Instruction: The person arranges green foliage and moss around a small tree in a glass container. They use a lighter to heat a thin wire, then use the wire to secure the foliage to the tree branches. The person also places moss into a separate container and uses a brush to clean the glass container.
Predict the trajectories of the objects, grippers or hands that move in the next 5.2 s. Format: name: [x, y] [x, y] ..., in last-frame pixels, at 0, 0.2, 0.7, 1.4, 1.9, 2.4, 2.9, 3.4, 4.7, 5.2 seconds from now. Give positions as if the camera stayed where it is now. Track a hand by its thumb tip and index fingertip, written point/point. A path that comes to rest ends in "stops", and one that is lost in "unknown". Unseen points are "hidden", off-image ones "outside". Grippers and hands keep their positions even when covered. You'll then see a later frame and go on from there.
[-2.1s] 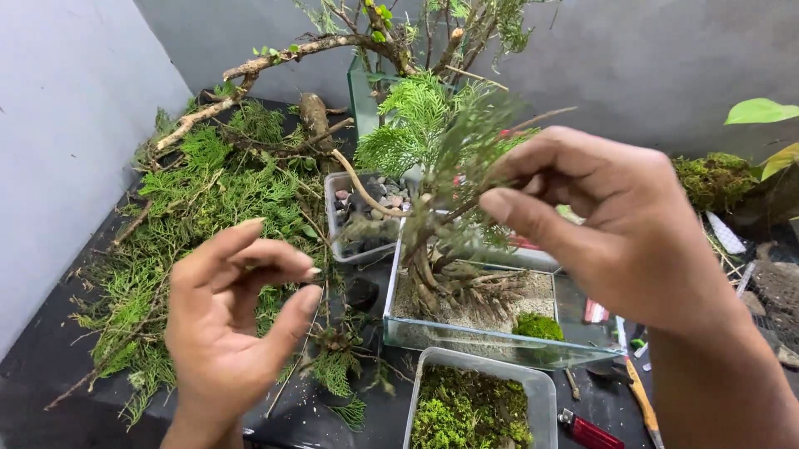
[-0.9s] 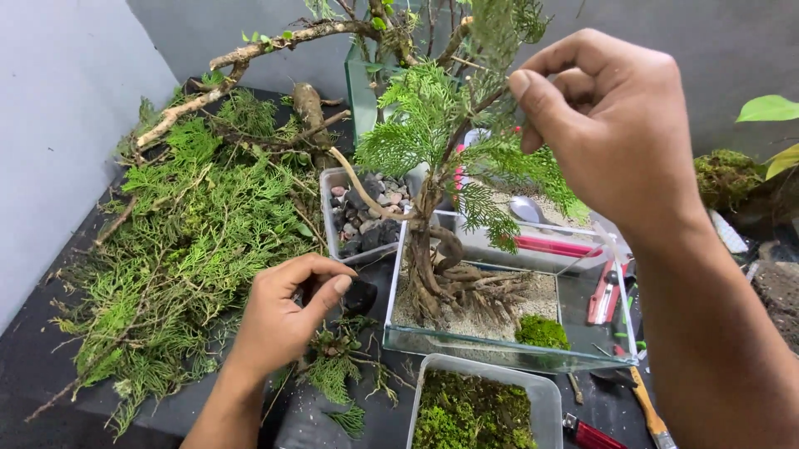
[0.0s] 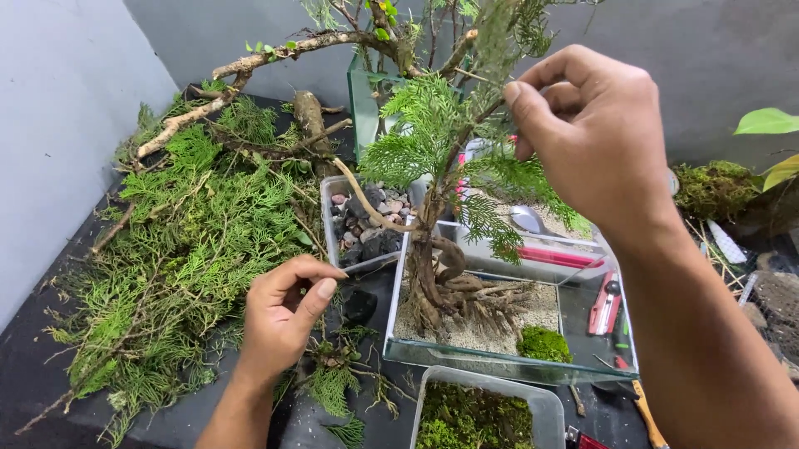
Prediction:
long dull-green conifer sprig: [492, 62] [490, 64] [490, 68] [490, 66] [488, 68] [488, 69] [483, 70] [486, 70] [505, 41] [507, 46]
left hand: [331, 286]/[341, 282] [332, 287]/[342, 282] [333, 285]/[342, 281] [362, 242]/[370, 239] [439, 150]/[440, 124] [456, 156]/[440, 127] [451, 160]/[435, 138] [454, 164]/[436, 147] [458, 156]/[449, 142] [454, 159]/[442, 149]
right hand: [506, 89]/[515, 103] [503, 95]/[512, 112] [502, 102]/[508, 113] [501, 106]/[506, 118] [503, 107]/[507, 119] [499, 104]/[508, 119] [494, 106]/[501, 116] [499, 109]/[504, 120] [489, 118]/[491, 134] [494, 117]/[496, 133]

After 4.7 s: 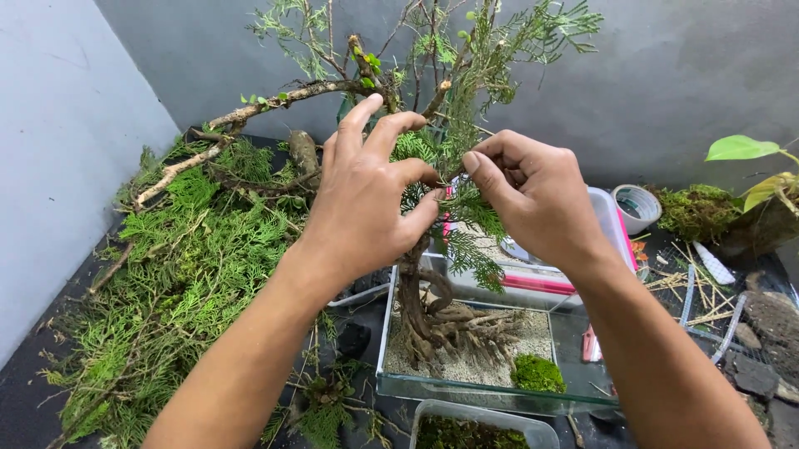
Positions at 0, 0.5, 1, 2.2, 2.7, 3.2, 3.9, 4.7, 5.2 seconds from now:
long dull-green conifer sprig: [472, 97] [475, 100] [474, 97] [115, 237] [278, 328] [313, 349] [313, 349] hidden hidden
left hand: [439, 196]/[431, 183] [436, 199]/[425, 189] [437, 197]/[426, 188] [192, 211]/[149, 160] [285, 343]/[279, 331] [294, 388]/[292, 374] [291, 296]/[283, 296] [384, 375]/[391, 372] [461, 413]/[450, 390]
right hand: [465, 161]/[469, 175] [470, 160]/[473, 174] [470, 158]/[475, 171] [612, 219]/[587, 219] [573, 336]/[563, 328] [568, 332]/[563, 325] [565, 324]/[557, 322] [472, 400]/[464, 363] [493, 411]/[496, 398]

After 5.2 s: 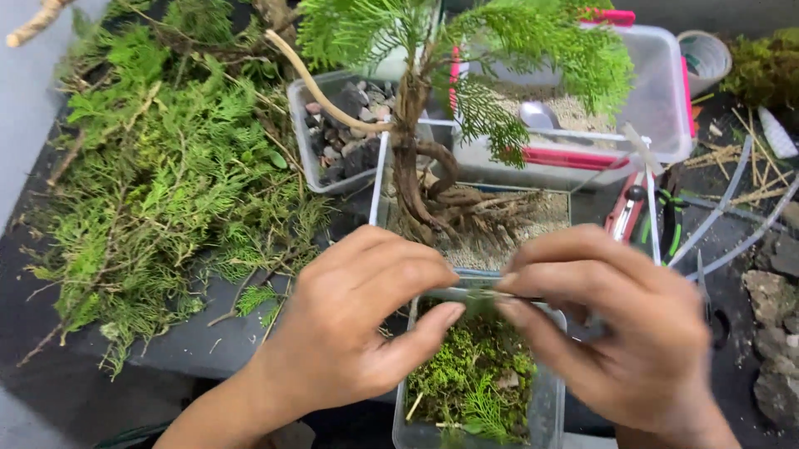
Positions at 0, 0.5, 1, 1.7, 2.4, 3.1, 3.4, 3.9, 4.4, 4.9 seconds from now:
small green cypress sprig with twiggy stem: [316, 300] [316, 300] [316, 300] [316, 300] [320, 296] hidden hidden hidden [356, 343] [341, 318]
left hand: [462, 306]/[449, 281] [414, 359]/[409, 333] [336, 338]/[339, 310] [335, 361]/[322, 353] [313, 332]/[321, 311] [375, 321]/[377, 304] [375, 316]/[375, 314] [384, 315]/[382, 312] [366, 314]/[364, 307] [340, 354]/[341, 342]
right hand: [502, 303]/[507, 289] [565, 352]/[563, 342] [442, 357]/[444, 348] [414, 358]/[422, 348] [338, 354]/[341, 348] [457, 349]/[454, 326] [451, 351]/[451, 328] [482, 350]/[478, 334] [494, 351]/[490, 331] [495, 352]/[491, 332]

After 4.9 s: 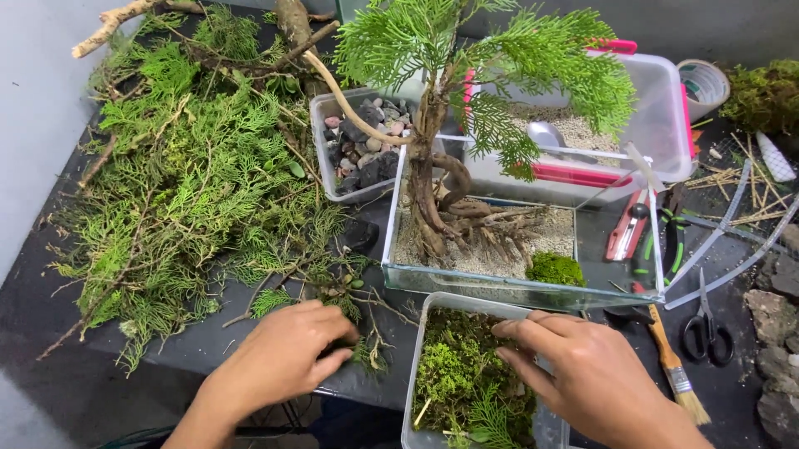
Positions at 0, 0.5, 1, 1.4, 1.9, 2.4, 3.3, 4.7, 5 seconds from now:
small green cypress sprig with twiggy stem: [355, 318] hidden hidden hidden hidden [328, 299] stops
left hand: [350, 355]/[351, 344] [388, 344]/[383, 335] [376, 303]/[376, 296] [357, 278]/[362, 287] [396, 353]/[402, 334] [460, 421]/[467, 380] [435, 390]/[438, 369] [427, 351]/[434, 334] [427, 349]/[432, 333]
right hand: [502, 356]/[499, 337] [506, 354]/[500, 333] [504, 353]/[501, 331] [504, 348]/[505, 331] [513, 354]/[515, 338] [529, 361]/[523, 351] [454, 410]/[431, 346] [450, 360]/[469, 350] [457, 341]/[466, 338]

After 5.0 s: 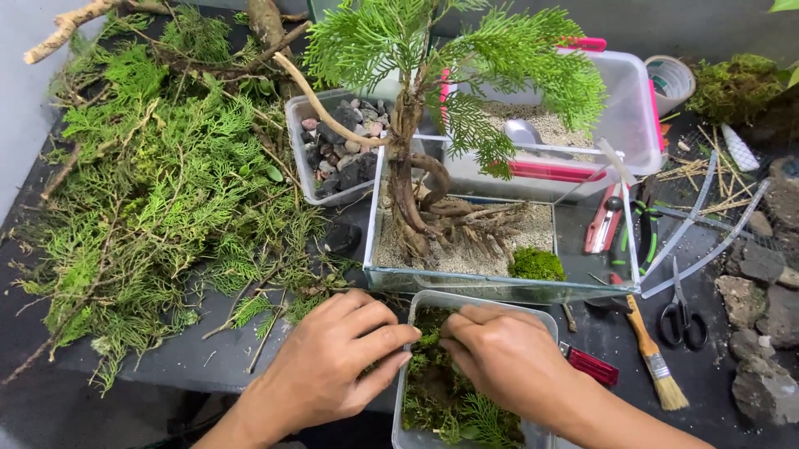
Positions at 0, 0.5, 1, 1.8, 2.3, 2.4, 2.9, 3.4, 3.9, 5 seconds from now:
left hand: [412, 353]/[416, 336] [414, 339]/[418, 320] [399, 340]/[400, 325] [400, 344]/[399, 327] [410, 337]/[400, 318] [417, 333]/[396, 328] [419, 322]/[395, 334] [421, 319]/[395, 333] [420, 314]/[404, 330] [412, 352]/[390, 362]
right hand: [442, 342]/[451, 338] [460, 358]/[464, 359] [418, 353]/[420, 348] [433, 355]/[432, 350] [585, 343]/[581, 330] [611, 347]/[605, 335] [675, 324]/[676, 317] [641, 336]/[651, 309] [614, 344]/[631, 339] [420, 336]/[426, 332]

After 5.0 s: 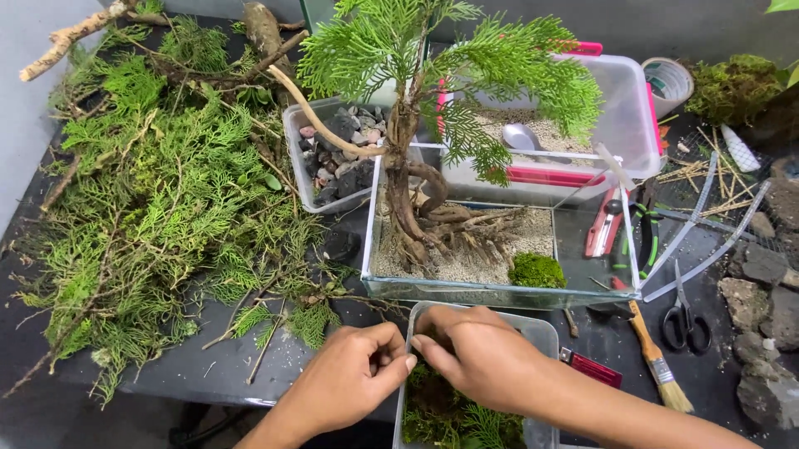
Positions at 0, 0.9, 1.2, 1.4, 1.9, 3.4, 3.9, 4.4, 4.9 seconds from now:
left hand: [411, 361]/[389, 371] [415, 361]/[388, 374] [408, 363]/[393, 375] [407, 362]/[389, 371] [409, 359]/[391, 374] [412, 364]/[392, 379] [412, 364]/[391, 380] [410, 366]/[388, 387] [393, 364]/[378, 367]
right hand: [419, 345]/[425, 340] [421, 346]/[429, 346] [419, 342]/[432, 343] [422, 340]/[433, 340] [421, 335]/[423, 333] [426, 330]/[435, 341] [433, 332]/[446, 345] [434, 336]/[436, 323] [500, 358]/[490, 336]

